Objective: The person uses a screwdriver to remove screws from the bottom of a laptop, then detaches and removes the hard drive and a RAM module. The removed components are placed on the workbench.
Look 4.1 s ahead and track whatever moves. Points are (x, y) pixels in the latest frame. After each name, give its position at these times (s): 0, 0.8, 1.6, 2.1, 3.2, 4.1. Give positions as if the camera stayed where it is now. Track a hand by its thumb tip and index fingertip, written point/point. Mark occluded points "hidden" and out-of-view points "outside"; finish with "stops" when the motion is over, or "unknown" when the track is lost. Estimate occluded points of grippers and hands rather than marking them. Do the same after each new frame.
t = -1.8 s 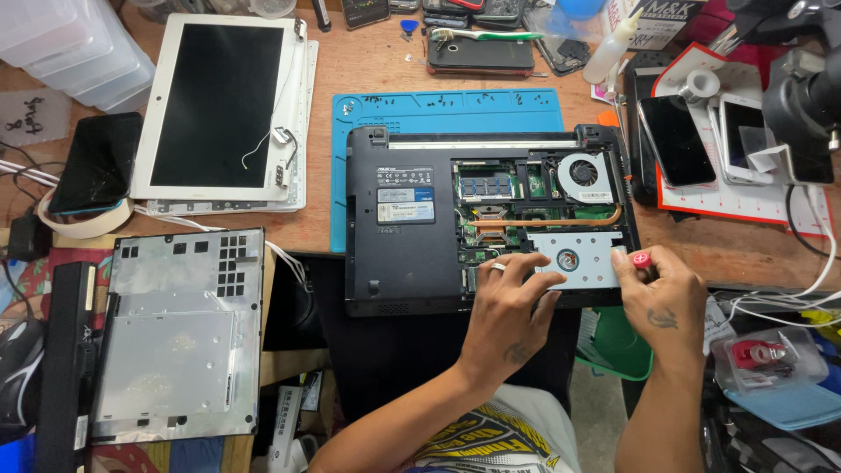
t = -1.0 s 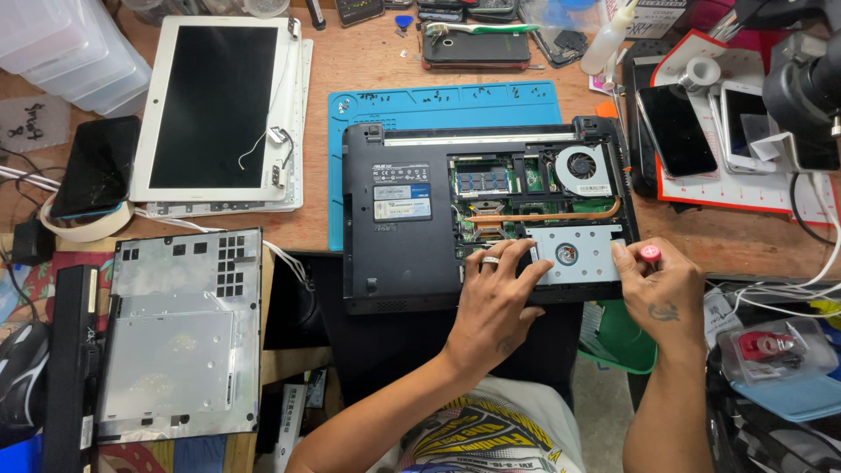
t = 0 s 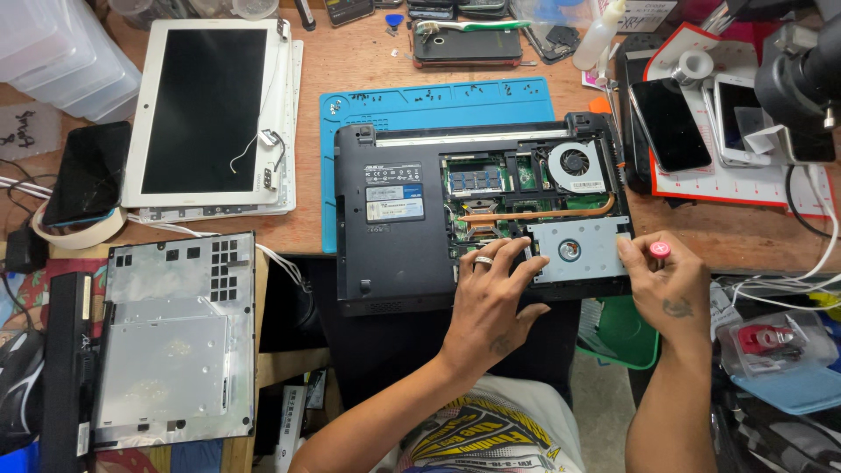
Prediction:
red-capped precision screwdriver: (658, 251) (724, 272) (524, 375) (435, 262) (162, 237) (244, 166)
hard drive in silver caddy: (581, 248) (612, 249) (447, 283) (340, 293) (141, 286) (160, 290)
left hand: (543, 309)/(544, 260) (555, 290)/(550, 260) (426, 285)/(457, 274) (309, 320)/(339, 284) (315, 346)/(326, 327) (337, 325)/(341, 312)
right hand: (622, 240)/(629, 251) (672, 244)/(680, 264) (473, 333)/(490, 323) (387, 296)/(379, 278) (150, 268)/(167, 256) (251, 188)/(246, 184)

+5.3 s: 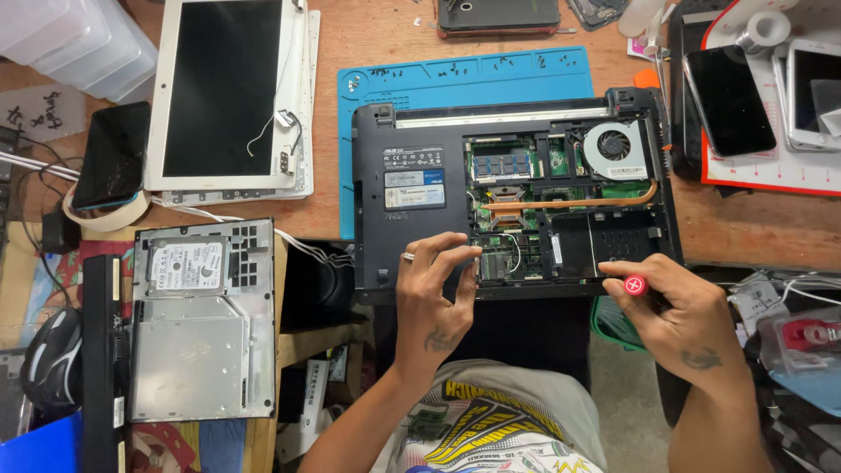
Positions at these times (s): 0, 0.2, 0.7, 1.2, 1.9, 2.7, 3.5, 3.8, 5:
red-capped precision screwdriver: (636, 285) (625, 283) (581, 200) (551, 145) (560, 181) (554, 181) (545, 159) (533, 144) (535, 132)
left hand: (475, 268)/(476, 251) (477, 267)/(475, 250) (455, 147)/(466, 129) (493, 88)/(512, 65) (448, 177)/(466, 157) (449, 174)/(461, 159) (469, 156)/(470, 135) (481, 148)/(470, 146) (481, 139)/(467, 145)
right hand: (608, 288)/(605, 264) (600, 285)/(597, 262) (573, 203)/(566, 187) (543, 152)/(531, 137) (537, 175)/(522, 154) (528, 169)/(527, 154) (519, 160)/(521, 137) (516, 154)/(513, 143) (511, 146)/(512, 147)

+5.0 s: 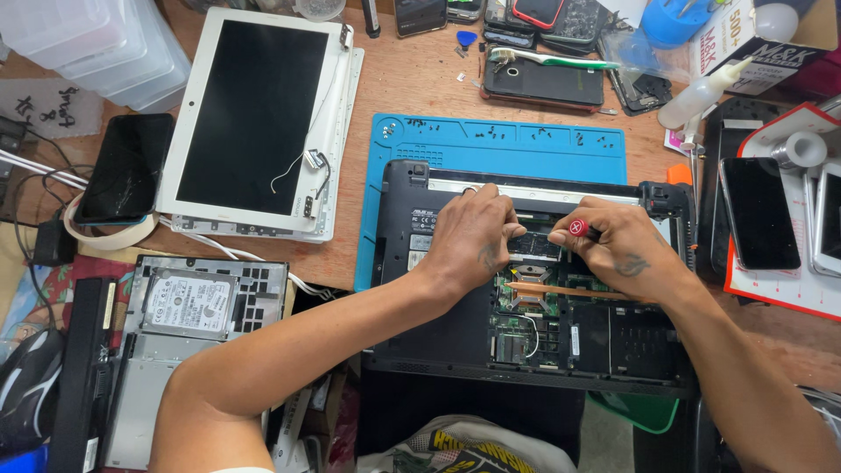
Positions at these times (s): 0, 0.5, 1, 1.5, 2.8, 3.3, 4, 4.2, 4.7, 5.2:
red-capped precision screwdriver: (580, 229) (589, 220) (581, 274) (587, 301) (612, 278) (613, 263) (721, 254) (730, 250) (732, 251) (778, 267)
RAM module: (532, 243) (537, 235) (522, 267) (137, 313) (189, 311) (178, 307) stops
left hand: (522, 227)/(506, 230) (521, 219)/(509, 223) (518, 285)/(515, 268) (121, 344)/(101, 316) (170, 306)/(163, 280) (393, 269)/(404, 254) (538, 235)/(547, 216) (550, 233)/(557, 209) (548, 229)/(547, 206) (546, 225)/(541, 209)
right hand: (552, 240)/(551, 237) (557, 230)/(560, 227) (547, 272)/(542, 263) (538, 281)/(535, 263) (576, 264)/(571, 247) (586, 254)/(584, 237) (674, 238)/(677, 219) (686, 234)/(687, 219) (690, 237)/(690, 223) (732, 246)/(728, 235)

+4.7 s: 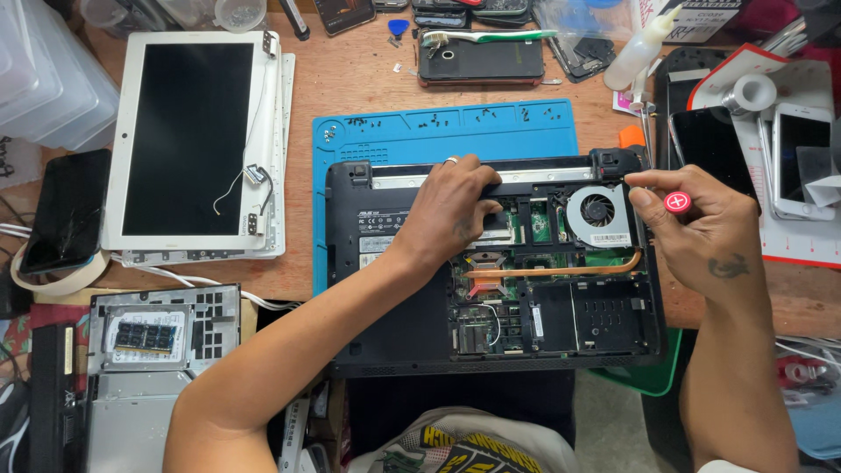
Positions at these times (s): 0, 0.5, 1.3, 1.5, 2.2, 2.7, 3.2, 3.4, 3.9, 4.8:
red-capped precision screwdriver: (677, 202) (725, 212) (727, 272) (788, 300) (749, 392) (729, 379) (720, 372) (721, 374) (718, 379) (719, 383)
left hand: (498, 206)/(494, 183) (496, 203)/(488, 187) (518, 209)/(517, 180) (566, 238)/(567, 201) (628, 387)/(636, 351) (601, 384)/(632, 360) (612, 376)/(629, 357) stops
right hand: (635, 194)/(633, 180) (679, 197)/(674, 187) (686, 267)/(690, 248) (754, 294)/(725, 290) (710, 379)/(782, 365) (697, 364)/(759, 351) (678, 367)/(746, 346) (680, 368)/(745, 347) (680, 380)/(724, 352) (698, 379)/(730, 362)

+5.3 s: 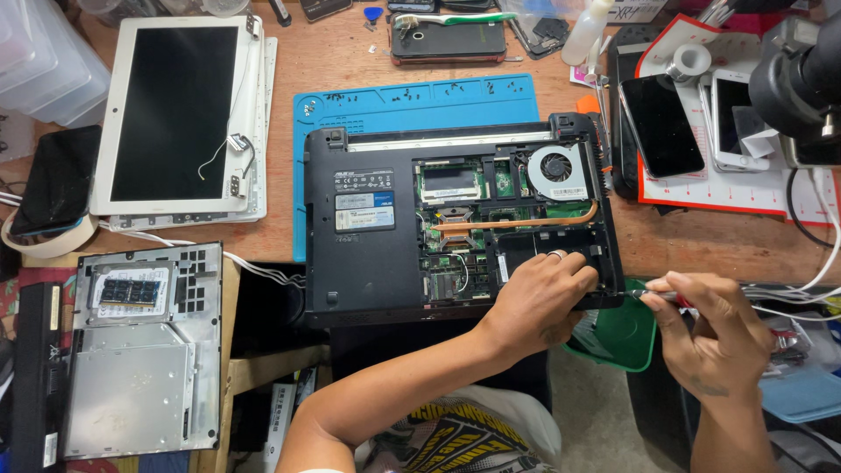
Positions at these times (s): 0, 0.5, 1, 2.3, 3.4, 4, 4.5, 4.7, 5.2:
red-capped precision screwdriver: (660, 296) (665, 286) (660, 288) (695, 293) (686, 256) (680, 258) (684, 203) (675, 131) (623, 81)
left hand: (571, 313)/(580, 289) (582, 315)/(584, 288) (592, 308)/(587, 286) (605, 286)/(607, 282) (512, 79)/(519, 78) (501, 76)/(515, 65) (503, 103)/(506, 86) (478, 166)/(479, 141) (441, 192)/(443, 181)
right hand: (645, 299)/(673, 269) (660, 297)/(688, 262) (652, 298)/(679, 265) (711, 294)/(767, 269) (694, 262)/(747, 233) (696, 261)/(744, 234) (697, 206)/(759, 175) (675, 136)/(723, 99) (618, 90)/(640, 46)

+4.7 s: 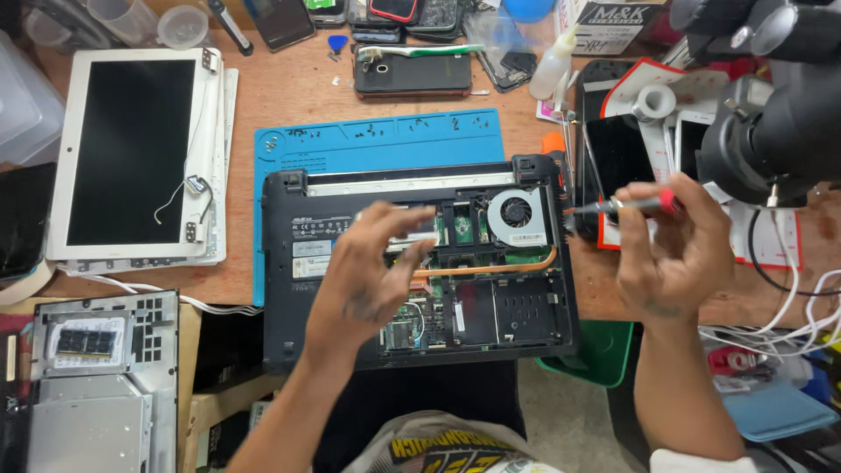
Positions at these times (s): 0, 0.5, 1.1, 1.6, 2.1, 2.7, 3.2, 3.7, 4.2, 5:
red-capped precision screwdriver: (626, 205) (578, 142) (563, 149) (565, 151) (564, 151) (568, 147) (565, 147) (573, 146) stops
left hand: (429, 239)/(430, 211) (397, 255)/(398, 242) (391, 272)/(394, 265) (395, 275)/(399, 267) (395, 267)/(398, 260) stops
right hand: (626, 208)/(670, 180) (573, 149)/(593, 110) (555, 158)/(571, 125) (549, 159)/(571, 128) (549, 160)/(565, 130) (558, 151)/(576, 121) (555, 149)/(565, 129) (602, 141)/(554, 137) (601, 124)/(575, 176) (590, 124)/(580, 174)

